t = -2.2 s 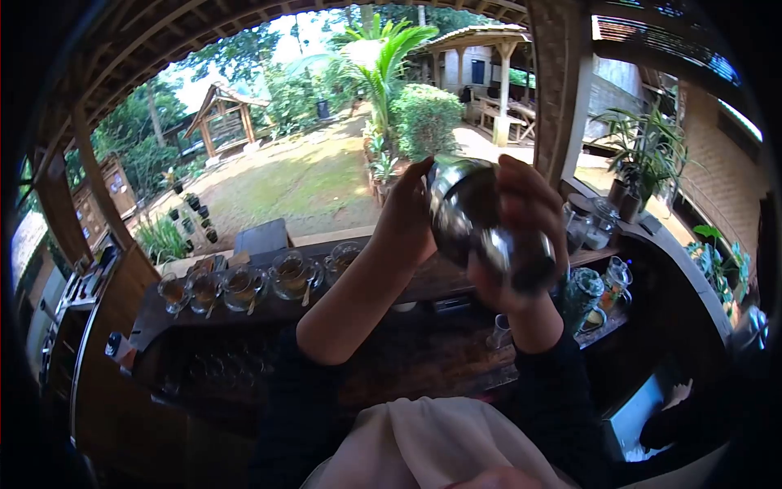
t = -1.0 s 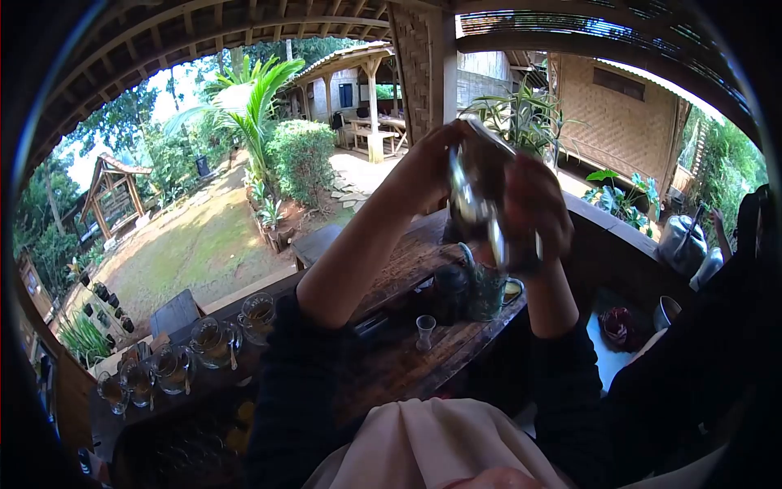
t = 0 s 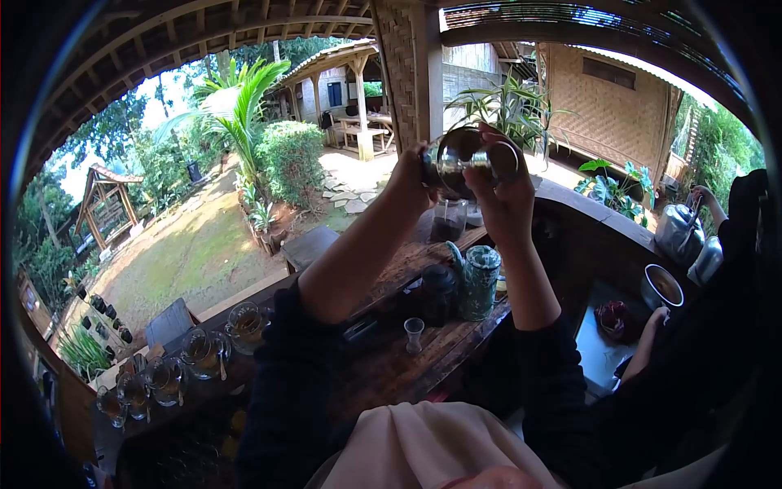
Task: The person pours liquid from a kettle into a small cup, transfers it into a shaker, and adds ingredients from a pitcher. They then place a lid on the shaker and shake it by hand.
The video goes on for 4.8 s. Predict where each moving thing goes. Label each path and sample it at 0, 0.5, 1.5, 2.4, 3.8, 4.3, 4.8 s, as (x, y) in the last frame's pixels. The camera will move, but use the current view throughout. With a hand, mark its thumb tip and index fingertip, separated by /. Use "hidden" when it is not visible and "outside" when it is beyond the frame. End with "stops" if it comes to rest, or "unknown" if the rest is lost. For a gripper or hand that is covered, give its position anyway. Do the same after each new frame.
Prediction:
stainless steel cocktail shaker: (467, 164) (479, 169) (432, 228) (366, 202) (189, 406) (182, 422) (182, 424)
left hand: (432, 136)/(452, 142) (430, 152)/(456, 155) (384, 136)/(415, 124) (335, 193)/(358, 184) (150, 390)/(160, 363) (143, 390)/(161, 361) (145, 378)/(165, 349)
right hand: (451, 199)/(487, 152) (477, 186)/(500, 148) (406, 242)/(440, 190) (362, 213)/(371, 171) (199, 442)/(178, 417) (202, 465)/(187, 461) (188, 461)/(167, 457)

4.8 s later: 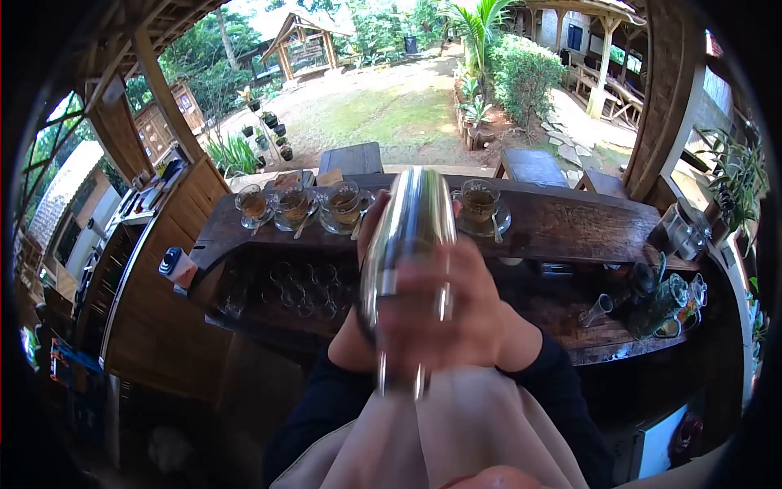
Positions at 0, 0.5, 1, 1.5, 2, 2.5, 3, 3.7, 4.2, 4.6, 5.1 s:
stainless steel cocktail shaker: (409, 275) (422, 308) (453, 335) (492, 352) (522, 332) (467, 300) (368, 318) (400, 335) (458, 298) (495, 236) (625, 222)
left hand: (368, 199)/(421, 182) (350, 214)/(407, 189) (338, 252)/(416, 202) (382, 303)/(414, 232) (418, 271)/(477, 234) (374, 262)/(419, 229) (295, 299)/(334, 260) (310, 293)/(357, 263) (366, 236)/(417, 208) (433, 199)/(466, 186) (577, 174)/(608, 178)
right hand: (398, 328)/(388, 318) (421, 324)/(415, 308) (455, 375)/(462, 386) (503, 388)/(514, 388) (537, 368)/(550, 358) (499, 363)/(510, 359) (407, 379)/(387, 356) (430, 404)/(446, 405) (472, 373)/(486, 366) (512, 285)/(526, 245) (631, 248)/(660, 221)

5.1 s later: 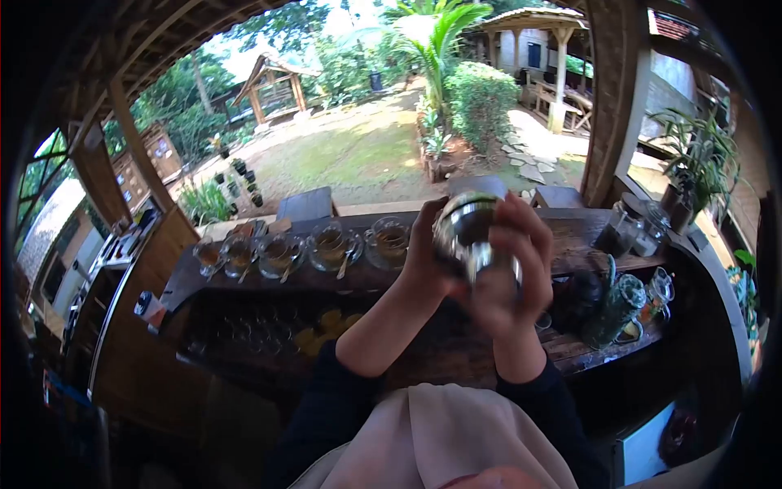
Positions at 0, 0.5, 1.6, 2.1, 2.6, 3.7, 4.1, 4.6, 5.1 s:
stainless steel cocktail shaker: (477, 238) (584, 254) (696, 310) (707, 281) (698, 256) (708, 289) (716, 270) (718, 298) (712, 304)
left hand: (434, 199)/(473, 195) (551, 168)/(587, 178) (684, 184)/(710, 198) (696, 185)/(723, 219) (684, 185)/(709, 206) (701, 208)/(721, 228) (693, 216)/(712, 233) (705, 237)/(718, 257) (713, 240)/(726, 253)
right hand: (457, 266)/(489, 230) (558, 287)/(605, 262) (654, 351)/(680, 391) (681, 306)/(728, 323) (686, 278)/(725, 269) (696, 317)/(737, 321) (705, 291)/(745, 278) (708, 317)/(745, 311) (708, 321)/(738, 319)

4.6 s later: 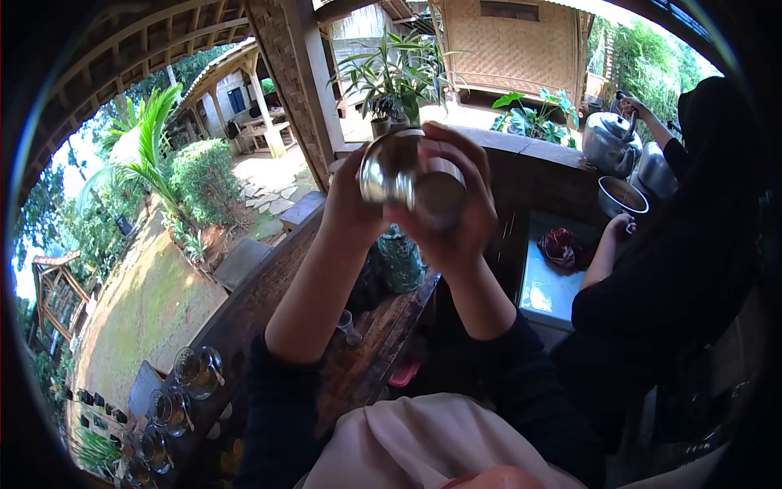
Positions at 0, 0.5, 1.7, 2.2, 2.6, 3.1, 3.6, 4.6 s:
stainless steel cocktail shaker: (406, 175) (417, 181) (248, 305) (186, 427) outside outside outside outside
left hand: (363, 145)/(396, 142) (387, 134)/(414, 128) (190, 276)/(217, 242) (159, 418)/(163, 386) outside unknown
right hand: (382, 210)/(417, 158) (404, 204)/(429, 169) (247, 348)/(246, 327) (209, 460)/(178, 439) outside outside outside outside

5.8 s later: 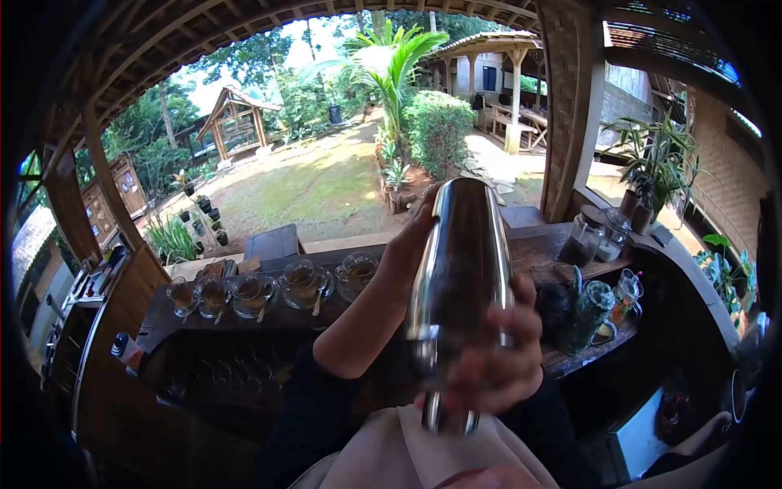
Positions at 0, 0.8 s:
stainless steel cocktail shaker: (462, 300) (545, 232)
left hand: (409, 204)/(464, 200) (510, 204)/(531, 208)
right hand: (434, 382)/(450, 393) (539, 256)/(571, 229)

